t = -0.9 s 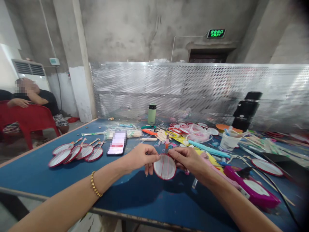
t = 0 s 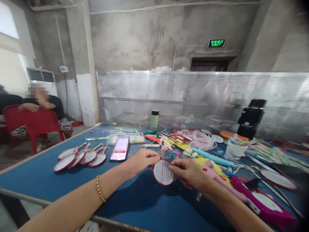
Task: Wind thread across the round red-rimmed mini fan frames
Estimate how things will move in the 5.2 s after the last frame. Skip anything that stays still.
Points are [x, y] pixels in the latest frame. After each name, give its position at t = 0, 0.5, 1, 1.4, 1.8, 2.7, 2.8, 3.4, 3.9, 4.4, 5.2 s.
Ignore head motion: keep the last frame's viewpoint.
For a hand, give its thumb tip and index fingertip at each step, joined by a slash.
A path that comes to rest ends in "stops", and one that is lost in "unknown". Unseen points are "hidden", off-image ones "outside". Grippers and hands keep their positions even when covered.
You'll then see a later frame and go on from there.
red-rimmed mini fan with handle: [164, 172] [163, 172] [164, 169] [163, 169] [163, 168] [166, 162] [166, 162] [163, 155] [163, 154] [163, 154] [165, 157]
left hand: [163, 160]/[165, 166] [164, 162]/[162, 168] [165, 159]/[157, 167] [165, 159]/[156, 167] [164, 158]/[162, 167] [163, 167]/[159, 169] [162, 166]/[159, 167] [160, 161]/[160, 161] [161, 161]/[160, 161] [159, 161]/[160, 161] [160, 163]/[161, 164]
right hand: [166, 167]/[172, 174] [166, 166]/[171, 175] [166, 164]/[172, 173] [167, 164]/[172, 172] [167, 163]/[170, 171] [170, 158]/[173, 166] [170, 157]/[173, 166] [166, 166]/[167, 168] [165, 165]/[166, 167] [165, 166]/[166, 167] [168, 158]/[171, 166]

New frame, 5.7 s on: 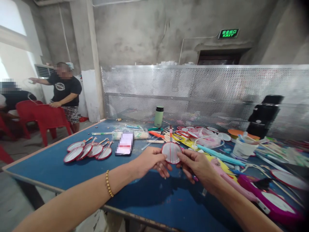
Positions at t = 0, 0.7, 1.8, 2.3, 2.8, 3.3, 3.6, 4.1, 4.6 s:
red-rimmed mini fan with handle: [171, 153] [172, 152] [171, 156] [165, 162] [160, 164] [122, 164] [112, 163] [98, 163] [98, 163]
left hand: [171, 158]/[171, 161] [173, 156]/[170, 163] [167, 152]/[163, 158] [161, 159]/[157, 162] [154, 160]/[152, 165] [116, 160]/[112, 168] [105, 158]/[102, 167] [90, 157]/[92, 161] [91, 157]/[93, 158]
right hand: [175, 153]/[177, 161] [176, 152]/[178, 161] [174, 156]/[176, 166] [180, 151]/[180, 161] [183, 151]/[181, 157] [175, 156]/[173, 159] [174, 157]/[172, 158] [173, 158]/[174, 162] [172, 159]/[175, 164]

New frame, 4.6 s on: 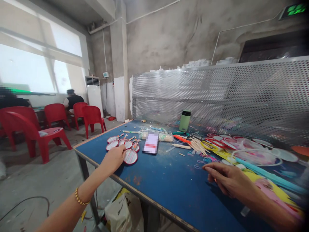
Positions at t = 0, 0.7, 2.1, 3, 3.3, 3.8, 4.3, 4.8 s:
round red-rimmed fan frame: hidden hidden [219, 140] [193, 141] [191, 146] stops
left hand: [125, 151]/[126, 152] [124, 152]/[124, 152] [205, 169]/[201, 174] [191, 139]/[195, 148] [195, 143]/[195, 144] [192, 143]/[190, 143] unknown
right hand: [203, 168]/[205, 174] [245, 153]/[239, 153] [220, 144]/[224, 140] [195, 143]/[196, 140] [195, 149]/[196, 152] [201, 163]/[200, 169] [201, 165]/[202, 170] [203, 166]/[202, 171]

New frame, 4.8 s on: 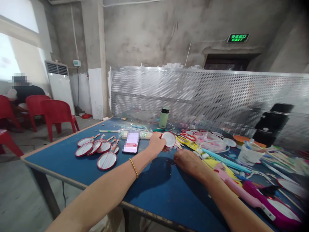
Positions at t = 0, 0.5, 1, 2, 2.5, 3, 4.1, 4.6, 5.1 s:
round red-rimmed fan frame: [168, 140] [171, 141] [174, 150] [173, 155] [177, 185] [178, 156] [170, 144] [173, 153] [174, 149]
left hand: [170, 137]/[169, 138] [172, 138]/[172, 140] [174, 149]/[177, 147] [179, 148]/[178, 150] [189, 184]/[196, 179] [187, 150]/[181, 151] [168, 140]/[170, 142] [173, 146]/[174, 148] [178, 148]/[176, 149]
right hand: [179, 159]/[178, 163] [180, 157]/[178, 158] [183, 146]/[184, 150] [177, 150]/[180, 152] [179, 143]/[180, 146] [182, 143]/[190, 149] [169, 150]/[170, 158] [172, 146]/[170, 148] [174, 144]/[169, 144]

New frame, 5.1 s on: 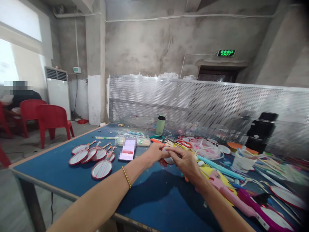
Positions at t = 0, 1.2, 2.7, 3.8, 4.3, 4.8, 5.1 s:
round red-rimmed fan frame: [169, 156] [163, 141] [162, 141] [170, 155] stops
left hand: [173, 155]/[172, 156] [162, 137]/[161, 138] [162, 138]/[161, 139] [168, 148]/[173, 148] [168, 146]/[169, 150] [167, 146]/[169, 148] [167, 146]/[167, 147]
right hand: [170, 151]/[165, 151] [168, 151]/[170, 148] [168, 155]/[167, 151] [171, 149]/[172, 152] [169, 150]/[170, 153] stops

